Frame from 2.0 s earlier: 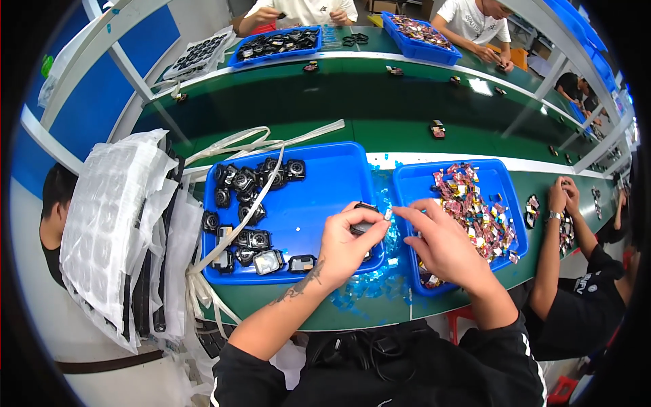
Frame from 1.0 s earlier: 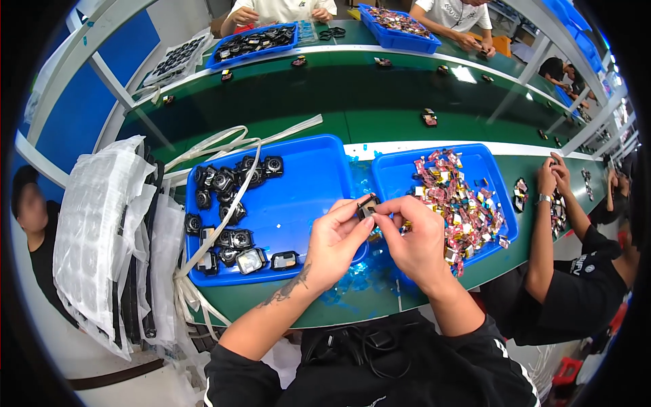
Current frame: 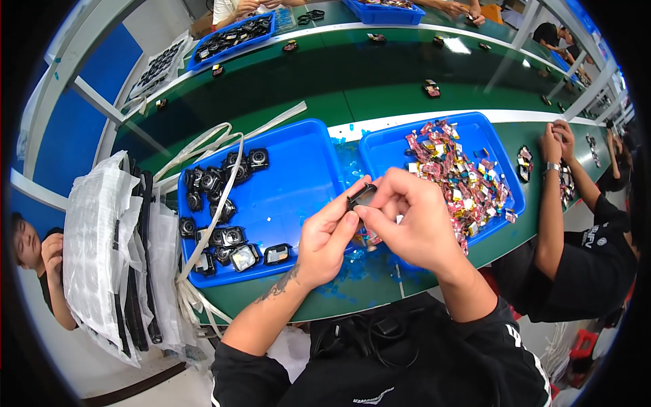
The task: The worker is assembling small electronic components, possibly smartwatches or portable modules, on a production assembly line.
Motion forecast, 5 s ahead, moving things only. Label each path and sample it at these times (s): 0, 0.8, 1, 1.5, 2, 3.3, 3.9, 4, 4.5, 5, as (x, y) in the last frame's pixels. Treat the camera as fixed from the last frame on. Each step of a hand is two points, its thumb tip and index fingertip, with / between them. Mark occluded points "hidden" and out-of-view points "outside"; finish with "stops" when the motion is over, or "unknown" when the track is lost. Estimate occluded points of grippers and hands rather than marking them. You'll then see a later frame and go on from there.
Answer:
black smartwatch case: (362, 196) (345, 202) (349, 196) (369, 212) (367, 199) (315, 79) (400, 93) stops
red circuit board with battery: (368, 234) (349, 219) (355, 217) (373, 232) (379, 208) hidden (394, 89) stops
left hand: (355, 215)/(363, 179) (347, 206)/(342, 183) (351, 212)/(362, 197) (370, 232)/(376, 217) (369, 222)/(372, 191) (375, 229)/(378, 210) (279, 191)/(249, 175) (273, 186)/(250, 171) (329, 184)/(333, 183) (319, 184)/(326, 172)
right hand: (365, 211)/(379, 208) (366, 225)/(380, 204) (377, 220)/(381, 207) (393, 227)/(395, 216) (381, 209)/(392, 205) (324, 104)/(324, 92) (292, 201)/(290, 192) (298, 203)/(297, 193) (437, 152)/(445, 138) (473, 149)/(471, 144)

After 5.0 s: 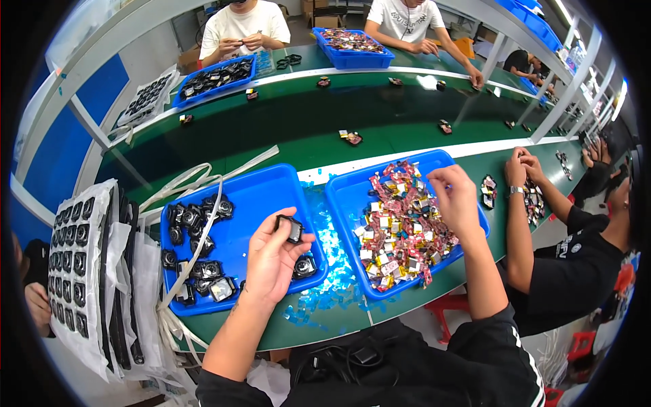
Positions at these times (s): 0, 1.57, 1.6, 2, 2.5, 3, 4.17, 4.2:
black smartwatch case: (289, 229) (317, 256) (314, 252) (317, 231) (323, 232) (329, 237) (335, 248) (334, 249)
red circuit board with battery: hidden (345, 252) (346, 254) (326, 256) (331, 255) (336, 256) stops
left hand: (289, 222)/(295, 212) (338, 256)/(343, 246) (335, 253)/(341, 239) (326, 248)/(320, 211) (332, 252)/(335, 223) (335, 253)/(336, 224) (346, 270)/(348, 258) (346, 269)/(348, 258)
right hand: (433, 184)/(432, 180) (350, 245)/(340, 237) (354, 242)/(347, 234) (334, 245)/(331, 236) (332, 243)/(329, 236) (338, 243)/(344, 235) (359, 263)/(362, 254) (358, 265)/(362, 254)

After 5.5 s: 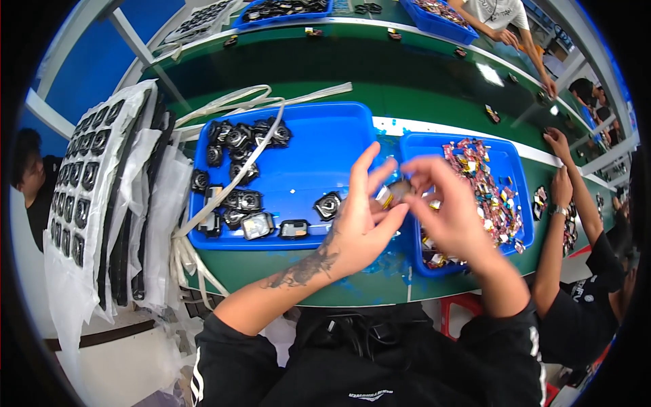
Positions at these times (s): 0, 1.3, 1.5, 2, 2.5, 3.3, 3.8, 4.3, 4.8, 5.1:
black smartwatch case: (400, 190) (472, 109) stops
red circuit board with battery: (390, 195) (468, 104) stops
black smartwatch case: (328, 206) (335, 174) (362, 209) (370, 196) (384, 213) (386, 209) (395, 206) (382, 195) (386, 189) (393, 195)
red circuit board with battery: hidden hidden hidden (485, 190) (438, 231) (437, 226) (391, 232) (421, 203) (413, 202) (404, 230)
left hand: (399, 209)/(375, 152) (319, 168)/(306, 144) (356, 173)/(375, 180) (388, 198)/(395, 182) (414, 237)/(412, 230) (406, 219)/(409, 227) (389, 203)/(397, 222) (393, 213)/(388, 171) (383, 194)/(387, 174) (385, 201)/(389, 180)
right hand: (408, 190)/(408, 162) (345, 195)/(348, 176) (386, 219)/(380, 202) (486, 195)/(492, 191) (426, 233)/(427, 228) (422, 221)/(427, 216) (424, 211)/(429, 208) (431, 204)/(426, 189) (411, 218)/(414, 206) (411, 221)/(418, 210)

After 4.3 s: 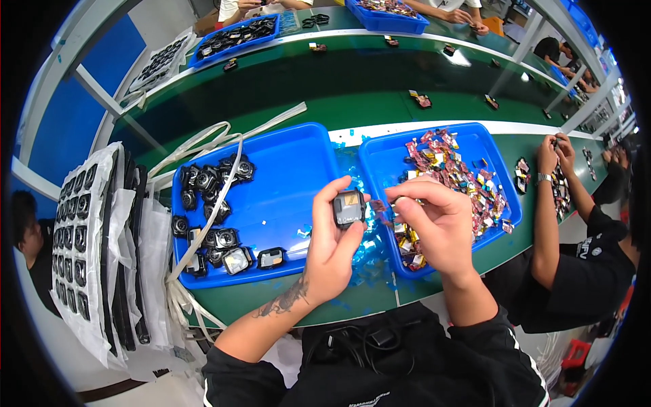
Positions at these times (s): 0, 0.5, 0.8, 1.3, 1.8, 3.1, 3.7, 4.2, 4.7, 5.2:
black smartwatch case: (348, 208) (350, 200) (358, 205) (374, 202) (374, 204) (362, 203) (374, 211) (369, 200) (371, 208) hidden
red circuit board with battery: (384, 209) (377, 209) (373, 239) (373, 234) (377, 236) (375, 230) (371, 216) (367, 205) (367, 205) hidden
left hand: (360, 223)/(348, 183) (347, 206)/(348, 186) (351, 213)/(352, 191) (366, 223)/(366, 186) (366, 224)/(369, 191) (362, 225)/(375, 203) (375, 235)/(379, 215) (368, 220)/(365, 178) (373, 218)/(366, 178) (378, 227)/(400, 196)
right hand: (395, 208)/(386, 195) (379, 225)/(378, 213) (380, 228)/(382, 217) (382, 217)/(384, 208) (379, 219)/(382, 215) (389, 226)/(389, 216) (386, 228)/(396, 212) (373, 214)/(385, 187) unknown

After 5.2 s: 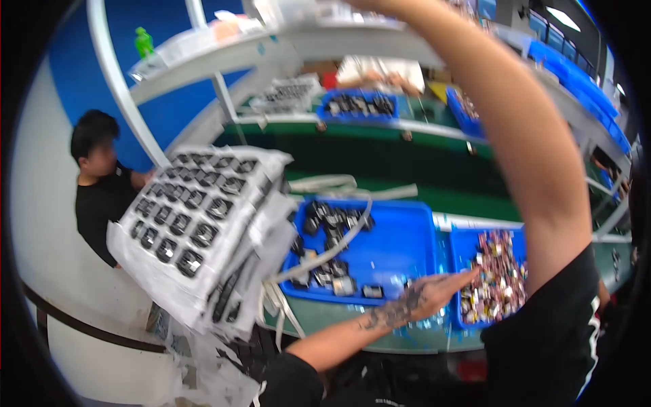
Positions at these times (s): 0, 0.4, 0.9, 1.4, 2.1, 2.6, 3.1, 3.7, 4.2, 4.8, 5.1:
clear plastic parts container: (310, 10) (425, 133) (398, 234) (401, 247) stops
tiny electronic component: hidden hidden hidden hidden hidden hidden hidden hidden (436, 237) (473, 297) (465, 290)
left hand: (449, 289)/(473, 268) (459, 332)/(490, 323) (463, 354)/(485, 351) (466, 363)/(488, 347) (464, 354)/(490, 344) (467, 360)/(489, 344) (464, 354)/(489, 344) (469, 364)/(491, 343) (465, 322)/(480, 295) (458, 300)/(454, 269) (453, 301)/(455, 277)
right hand: outside (507, 127)/(508, 98) (432, 277)/(425, 268) (432, 256)/(427, 251) (411, 248)/(404, 238) (415, 248)/(412, 243) (398, 249)/(399, 246) (401, 245)/(401, 242) (442, 237)/(443, 236) (476, 300)/(477, 295) (470, 295)/(471, 288)

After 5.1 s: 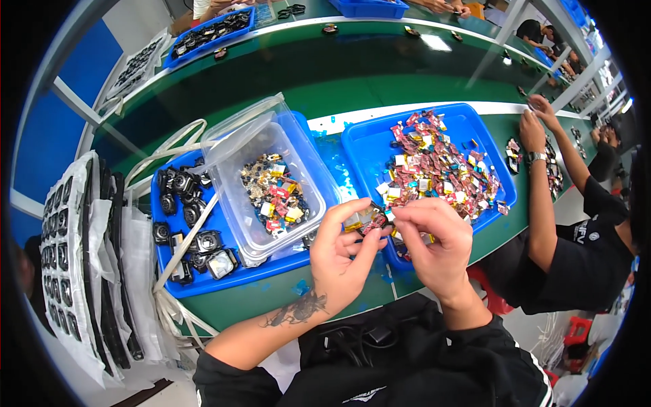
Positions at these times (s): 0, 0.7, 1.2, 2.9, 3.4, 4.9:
red circuit board with battery: (366, 223) (372, 228) (372, 229) (399, 237) (377, 242) (372, 234)
left hand: (378, 236)/(367, 200) (380, 236)/(384, 217) (377, 233)/(380, 215) (382, 247)/(392, 232) (381, 245)/(389, 221) (364, 236)/(347, 191)
right hand: (402, 220)/(399, 211) (397, 226)/(393, 218) (395, 231)/(399, 214) (409, 236)/(404, 228) (397, 237)/(395, 214) (383, 233)/(391, 201)

